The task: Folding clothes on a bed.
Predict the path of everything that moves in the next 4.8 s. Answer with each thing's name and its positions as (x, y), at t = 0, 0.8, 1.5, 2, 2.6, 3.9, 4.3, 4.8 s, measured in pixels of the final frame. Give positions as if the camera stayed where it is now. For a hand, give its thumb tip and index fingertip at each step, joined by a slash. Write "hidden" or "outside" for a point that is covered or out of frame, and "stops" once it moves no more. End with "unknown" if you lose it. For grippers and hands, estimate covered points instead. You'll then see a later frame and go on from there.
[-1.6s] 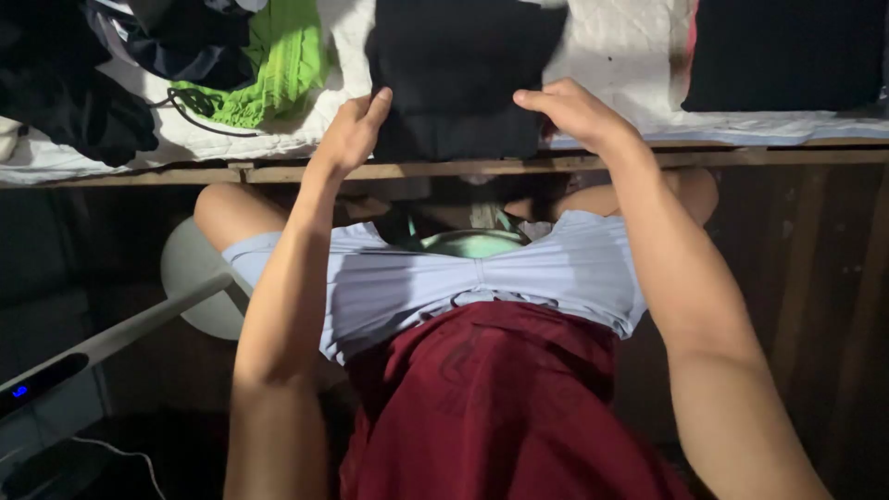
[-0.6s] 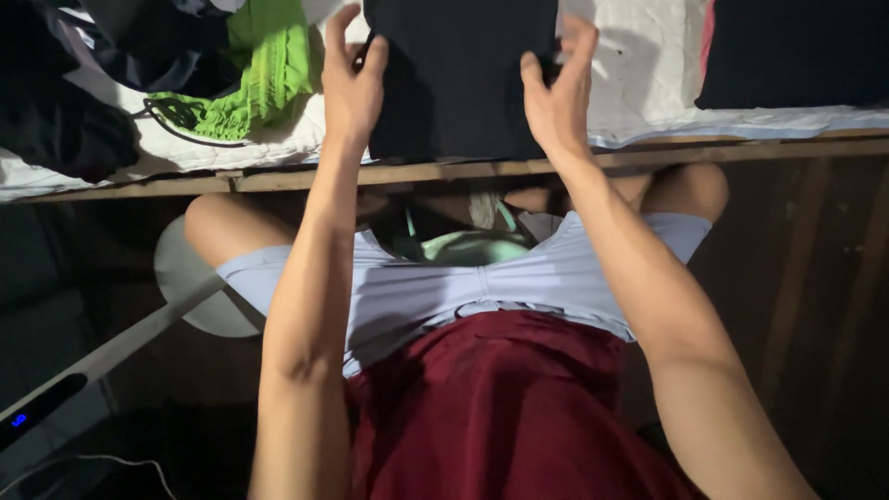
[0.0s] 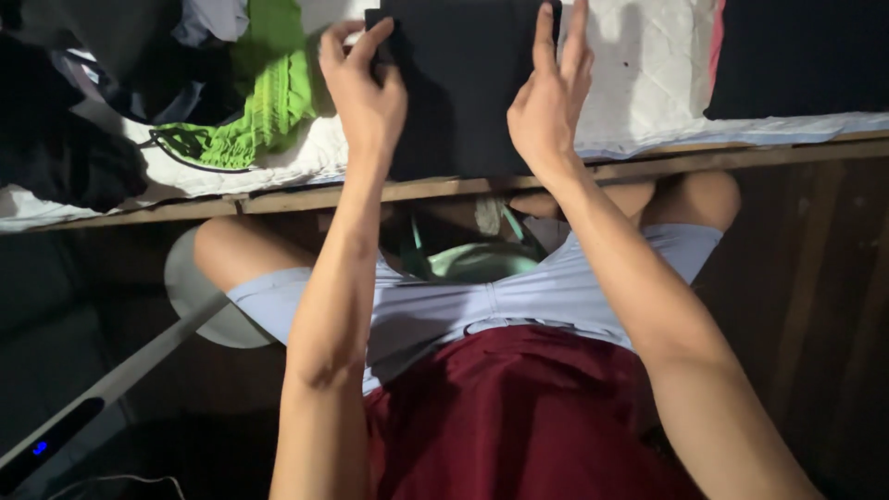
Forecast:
folded black garment: (463, 86) (460, 110) (456, 93) (473, 111) (572, 37) outside outside outside
left hand: (383, 66)/(389, 25) (446, 72)/(448, 21) (391, 72)/(343, 37) (416, 96)/(402, 35) (526, 4)/outside outside outside outside
right hand: (540, 78)/(545, 7) (462, 82)/(498, 23) (486, 72)/(546, 23) (540, 66)/(559, 19) outside outside outside outside

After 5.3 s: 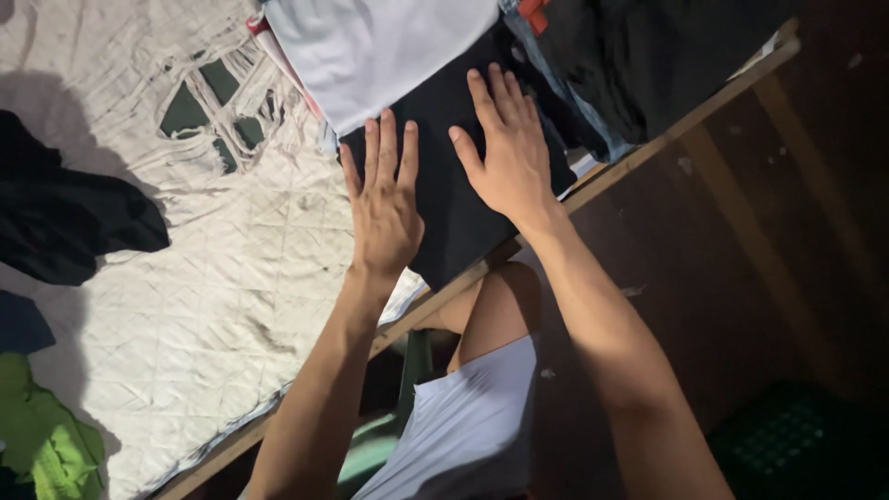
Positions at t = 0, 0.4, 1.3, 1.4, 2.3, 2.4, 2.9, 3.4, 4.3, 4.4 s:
folded black garment: (447, 164) (450, 163) (476, 187) stops
lime green shorts: (49, 437) (49, 437) (49, 437) (49, 437) (49, 437) (49, 437) (49, 437) (212, 360) (219, 341) (220, 342)
left hand: (395, 197)/(408, 124) (394, 206)/(400, 134) (222, 349)/(212, 311) (207, 378)/(194, 342) outside outside outside outside outside outside
right hand: (455, 130)/(477, 71) (460, 127)/(479, 81) (249, 309)/(231, 292) (230, 336)/(213, 323) outside outside outside outside outside outside

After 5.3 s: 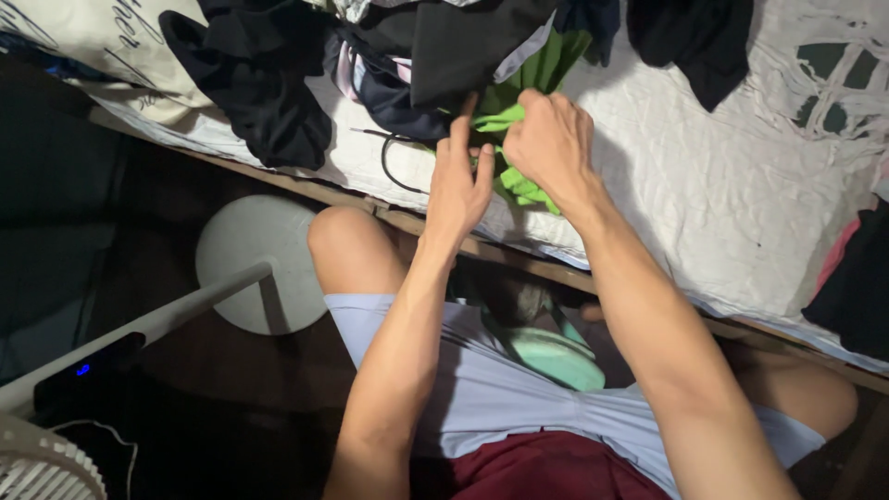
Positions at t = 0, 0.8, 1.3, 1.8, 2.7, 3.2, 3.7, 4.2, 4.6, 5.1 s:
lime green shorts: (514, 125) (523, 142) (548, 151) (629, 179) (597, 177) stops
left hand: (489, 148)/(467, 106) (506, 153)/(497, 117) (567, 172)/(556, 132) (698, 194)/(705, 147) (621, 204)/(645, 165) (621, 199)/(641, 160) (623, 197)/(643, 158) (622, 196)/(642, 156) (630, 199)/(652, 156) (628, 189)/(651, 161)
right hand: (526, 124)/(527, 103) (547, 149)/(546, 105) (618, 168)/(597, 149) (732, 192)/(712, 182) (683, 194)/(672, 194) (686, 191)/(674, 191) (685, 195)/(677, 189) (679, 194)/(672, 189) (689, 191)/(676, 189) (684, 186)/(665, 189)

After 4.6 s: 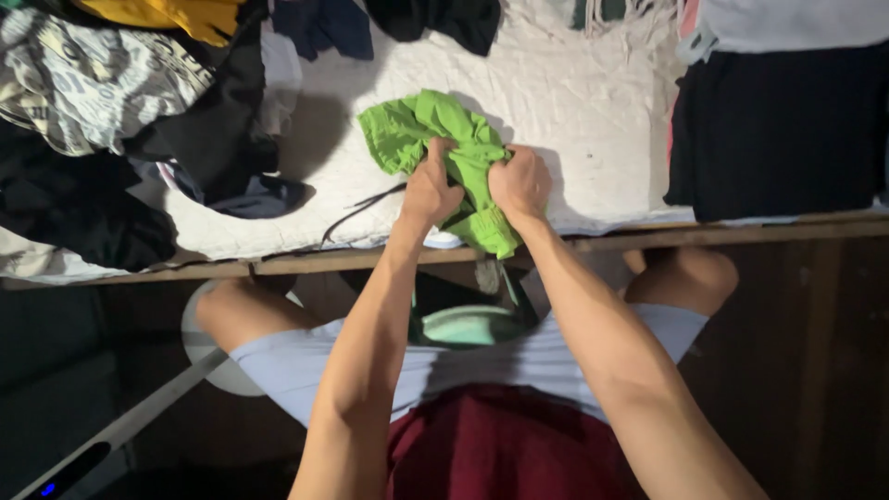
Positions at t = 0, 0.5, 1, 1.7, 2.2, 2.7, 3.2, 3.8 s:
lime green shorts: (456, 157) (464, 155) (503, 134) (490, 107) (484, 115) (493, 113) (499, 126) (498, 128)
left hand: (454, 186)/(449, 142) (445, 180)/(456, 144) (439, 183)/(455, 99) (457, 167)/(451, 158) (450, 176)/(448, 167) (441, 148)/(439, 129) (447, 129)/(461, 123) (443, 147)/(442, 134)
right hand: (499, 156)/(496, 155) (507, 146)/(503, 151) (527, 139)/(505, 131) (519, 121)/(494, 84) (500, 92)/(511, 70) (545, 99)/(545, 79) (576, 125)/(554, 123) (558, 149)/(531, 136)

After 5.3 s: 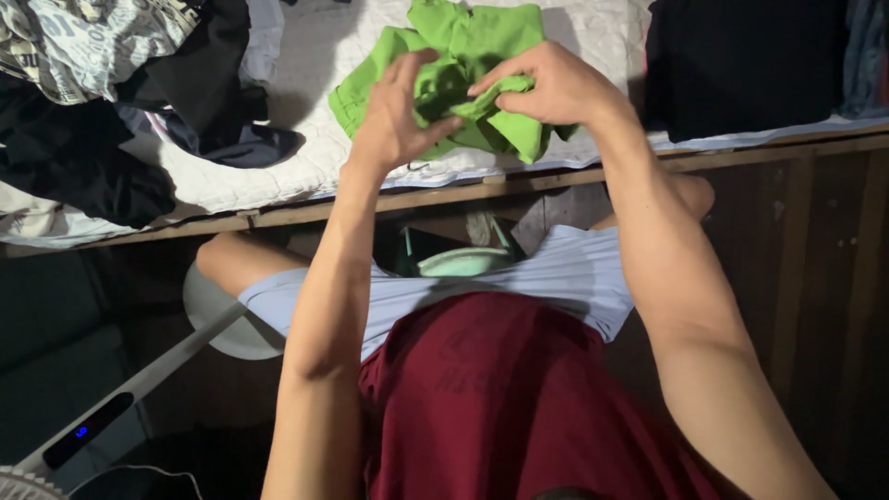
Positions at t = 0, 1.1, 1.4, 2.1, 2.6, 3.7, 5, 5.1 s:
lime green shorts: (458, 81) (467, 74) (477, 64) (474, 68) (472, 45) (457, 17) (448, 50) (454, 44)
left hand: (457, 120)/(433, 54) (408, 121)/(408, 95) (376, 75)/(384, 68) (349, 79)/(385, 58) (306, 50)/(331, 38) outside (291, 47)/(278, 19) (280, 37)/(267, 9)
right hand: (502, 105)/(477, 91) (561, 60)/(534, 50) (583, 50)/outside (598, 45)/(585, 21) outside outside (595, 26)/outside (611, 23)/outside

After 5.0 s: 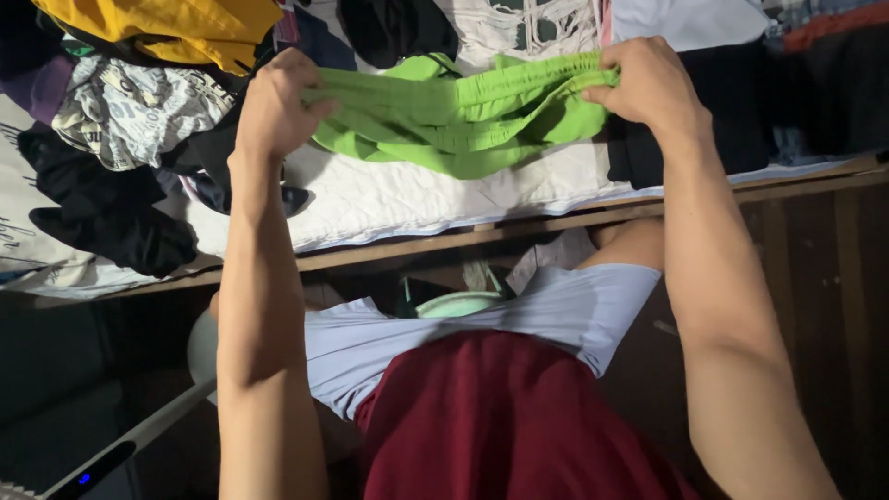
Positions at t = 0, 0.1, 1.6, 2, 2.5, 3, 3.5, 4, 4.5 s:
lime green shorts: (461, 114) (467, 109) (473, 42) (472, 127) (474, 137) (479, 139) (477, 131) (458, 119) (438, 113)
left hand: (329, 106)/(321, 84) (322, 97)/(314, 75) (324, 65)/(318, 47) (372, 206)/(372, 192) (415, 197)/(418, 180) (448, 177)/(447, 167) (474, 174)/(478, 154) (558, 170)/(575, 149) (572, 164)/(595, 130)
right hand: (587, 100)/(603, 67) (600, 98)/(601, 43) (616, 46)/(628, 45) (576, 176)/(577, 166) (519, 195)/(519, 166) (507, 170)/(505, 162) (525, 160)/(524, 150) (600, 147)/(624, 128) (580, 148)/(593, 141)

